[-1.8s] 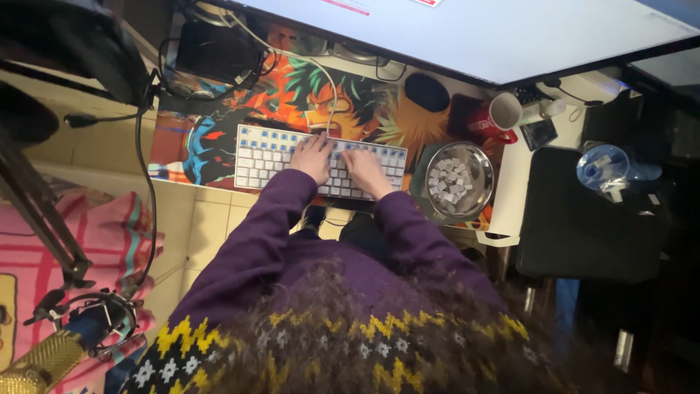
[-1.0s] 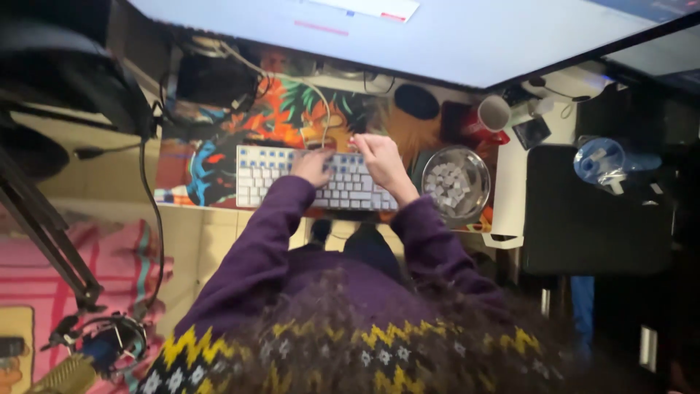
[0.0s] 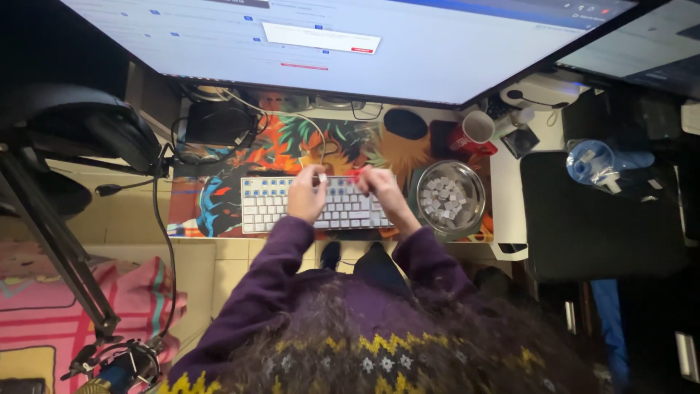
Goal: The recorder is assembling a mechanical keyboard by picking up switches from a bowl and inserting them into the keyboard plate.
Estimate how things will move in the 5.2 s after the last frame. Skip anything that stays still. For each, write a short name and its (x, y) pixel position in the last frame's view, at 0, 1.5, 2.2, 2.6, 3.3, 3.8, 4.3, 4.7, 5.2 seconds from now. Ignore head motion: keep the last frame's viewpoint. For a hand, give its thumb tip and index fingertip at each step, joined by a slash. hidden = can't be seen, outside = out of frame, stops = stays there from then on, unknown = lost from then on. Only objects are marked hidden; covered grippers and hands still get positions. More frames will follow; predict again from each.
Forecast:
red keycap puller: (355, 175) (420, 183) (362, 194) (392, 174) (372, 194) (382, 185) (394, 174) (406, 197) (478, 174)
white keycap: hidden hidden hidden hidden hidden hidden (386, 175) (389, 178) (457, 184)
left hand: (326, 181)/(324, 171) (348, 188)/(348, 170) (346, 206)/(354, 179) (347, 201)/(355, 180) (349, 202)/(355, 181) (349, 197)/(357, 178) (386, 182)/(387, 170) (392, 182)/(391, 176) (456, 191)/(457, 182)
right hand: (364, 170)/(363, 189) (426, 177)/(421, 184) (362, 194)/(366, 198) (389, 171)/(393, 180) (369, 191)/(372, 195) (376, 174)/(377, 181) (403, 167)/(403, 184) (418, 184)/(421, 201) (460, 194)/(462, 180)

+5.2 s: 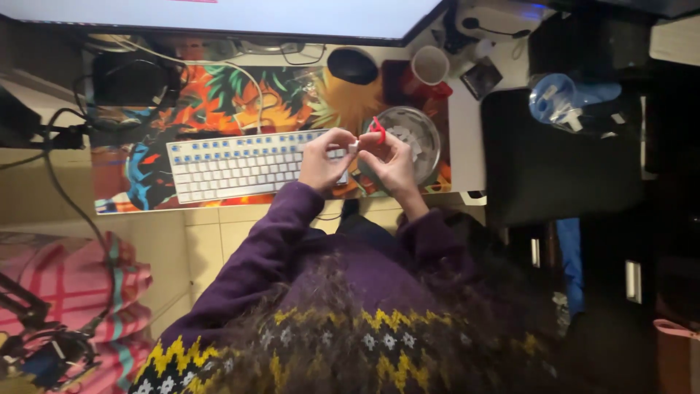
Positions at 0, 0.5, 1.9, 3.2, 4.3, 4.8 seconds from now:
red keycap puller: (377, 130) (422, 131) (307, 156) (315, 154) hidden (341, 138)
white keycap: (355, 143) (402, 142) hidden hidden hidden hidden
left hand: (354, 151)/(354, 141) (411, 158)/(413, 131) (303, 158)/(307, 138) (305, 160)/(314, 139) (314, 144)/(316, 140) (339, 144)/(342, 129)
right hand: (360, 154)/(362, 139) (412, 143)/(408, 134) (308, 156)/(315, 162) (318, 153)/(325, 159) (318, 149)/(321, 152) (350, 130)/(356, 153)

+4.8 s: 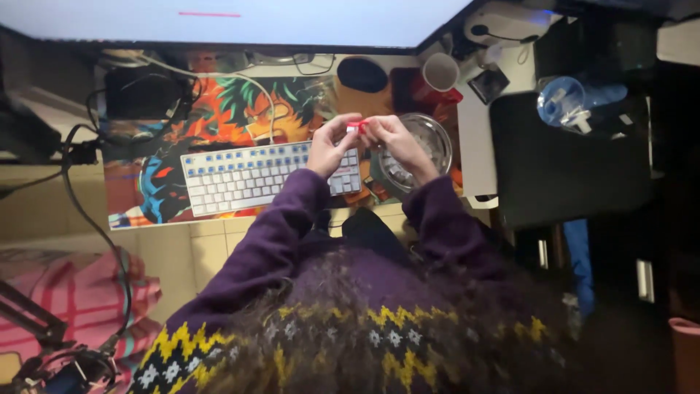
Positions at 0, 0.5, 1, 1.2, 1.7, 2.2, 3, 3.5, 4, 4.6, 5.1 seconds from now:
red keycap puller: (360, 126) (424, 137) (459, 148) (455, 152) (360, 155) (350, 152) (346, 158) (329, 158) (332, 159) (352, 133) (448, 123)
white keycap: (352, 129) (379, 142) hidden hidden hidden hidden hidden hidden hidden hidden hidden
white keycap: hidden hidden hidden hidden hidden hidden hidden hidden hidden (344, 138) (388, 146)
left hand: (357, 133)/(360, 119) (381, 148)/(382, 135) (415, 163)/(419, 143) (397, 160)/(402, 138) (316, 173)/(320, 148) (330, 166)/(334, 140) (324, 167)/(326, 139) (304, 168)/(311, 143) (305, 165)/(308, 142) (349, 139)/(349, 131) (385, 147)/(388, 140)
right hand: (369, 118)/(375, 140) (438, 132)/(430, 153) (473, 142)/(466, 161) (468, 146)/(464, 165) (363, 151)/(369, 164) (347, 151)/(352, 156) (341, 157)/(345, 161) (327, 156)/(332, 161) (329, 155)/(332, 159) (361, 121)/(365, 142) (455, 120)/(453, 138)

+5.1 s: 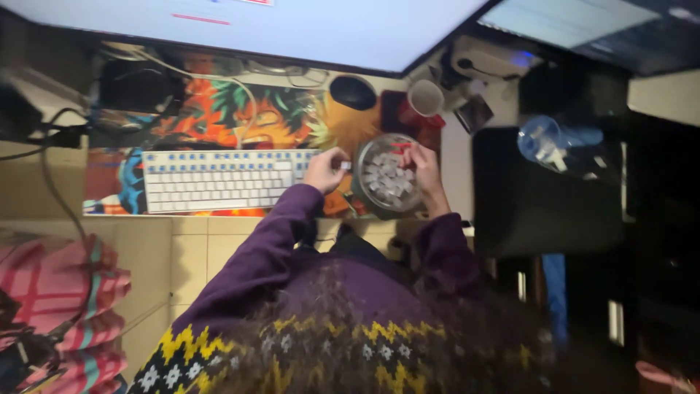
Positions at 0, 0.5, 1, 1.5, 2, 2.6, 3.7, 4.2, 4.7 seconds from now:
red keycap puller: (402, 148) (439, 167) (358, 165) (312, 168) (309, 171) (327, 134) (380, 152) (462, 153) (472, 156)
white keycap: (346, 165) (391, 163) hidden hidden hidden hidden hidden hidden hidden
white keycap: hidden hidden hidden hidden hidden (315, 134) (314, 142) (415, 159) hidden
left hand: (343, 166)/(346, 159) (389, 168)/(390, 157) (339, 199)/(340, 195) (287, 174)/(293, 163) (291, 176)/(298, 153) (304, 156)/(304, 132) (315, 150)/(309, 132) (414, 168)/(415, 153) (403, 160)/(386, 115)
right hand: (409, 145)/(407, 162) (450, 162)/(443, 180) (366, 156)/(367, 176) (310, 165)/(314, 170) (308, 169)/(313, 174) (341, 125)/(333, 141) (399, 143)/(392, 170) (481, 153)/(466, 170) (484, 152)/(474, 172)

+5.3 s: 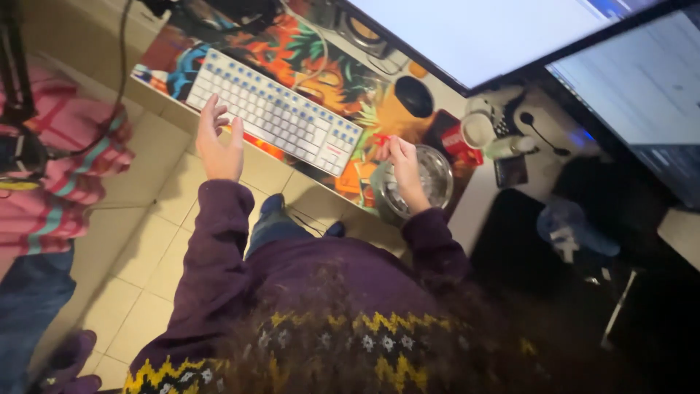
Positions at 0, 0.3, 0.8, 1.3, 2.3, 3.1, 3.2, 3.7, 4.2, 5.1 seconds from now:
red keycap puller: (382, 141) (370, 141) (340, 134) (206, 75) hidden hidden hidden (207, 39) (320, 95) (491, 208)
wide white keycap: hidden hidden hidden hidden hidden hidden hidden (196, 40) (292, 71) (466, 191)
left hand: (240, 120)/(216, 94) (215, 117)/(198, 98) (206, 84)/(203, 66) (200, 105)/(205, 89) (195, 103)/(200, 88) (193, 106)/(198, 83) (195, 108)/(195, 83) (197, 56)/(191, 26) (293, 82)/(298, 56) (459, 201)/(465, 178)
right hand: (394, 135)/(386, 155) (379, 135)/(371, 154) (351, 130)/(337, 140) (206, 70)/(214, 86) (192, 77)/(197, 80) (192, 75)/(191, 78) (184, 67)/(184, 70) (216, 31)/(218, 55) (337, 99)/(326, 112) (489, 216)/(479, 208)

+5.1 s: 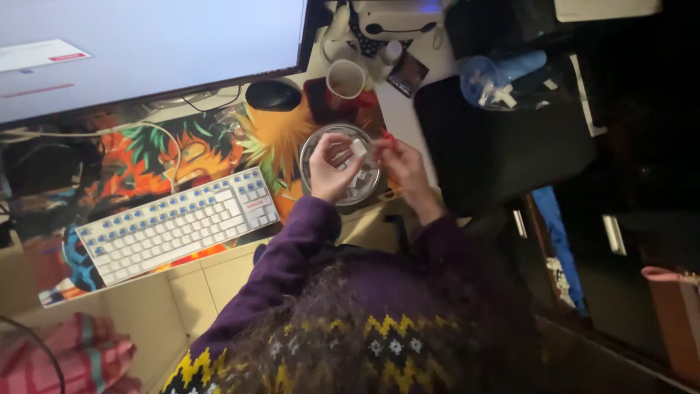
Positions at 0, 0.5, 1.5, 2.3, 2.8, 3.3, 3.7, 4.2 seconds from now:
red keycap puller: (385, 140) (361, 126) (354, 129) (373, 130) (319, 137) (211, 223) (145, 273) (129, 277)
left hand: (361, 159)/(347, 141) (349, 152)/(345, 136) (349, 156)/(344, 137) (291, 150)/(269, 127) (170, 216)/(173, 215) (113, 293)/(113, 293) (152, 293)/(135, 280) (149, 298)/(131, 282)
right hand: (389, 147)/(379, 149) (356, 154)/(352, 134) (355, 138)/(347, 142) (381, 124)/(368, 143) (327, 130)/(324, 154) (216, 211)/(227, 234) (140, 270)/(157, 272) (122, 279)/(136, 278)

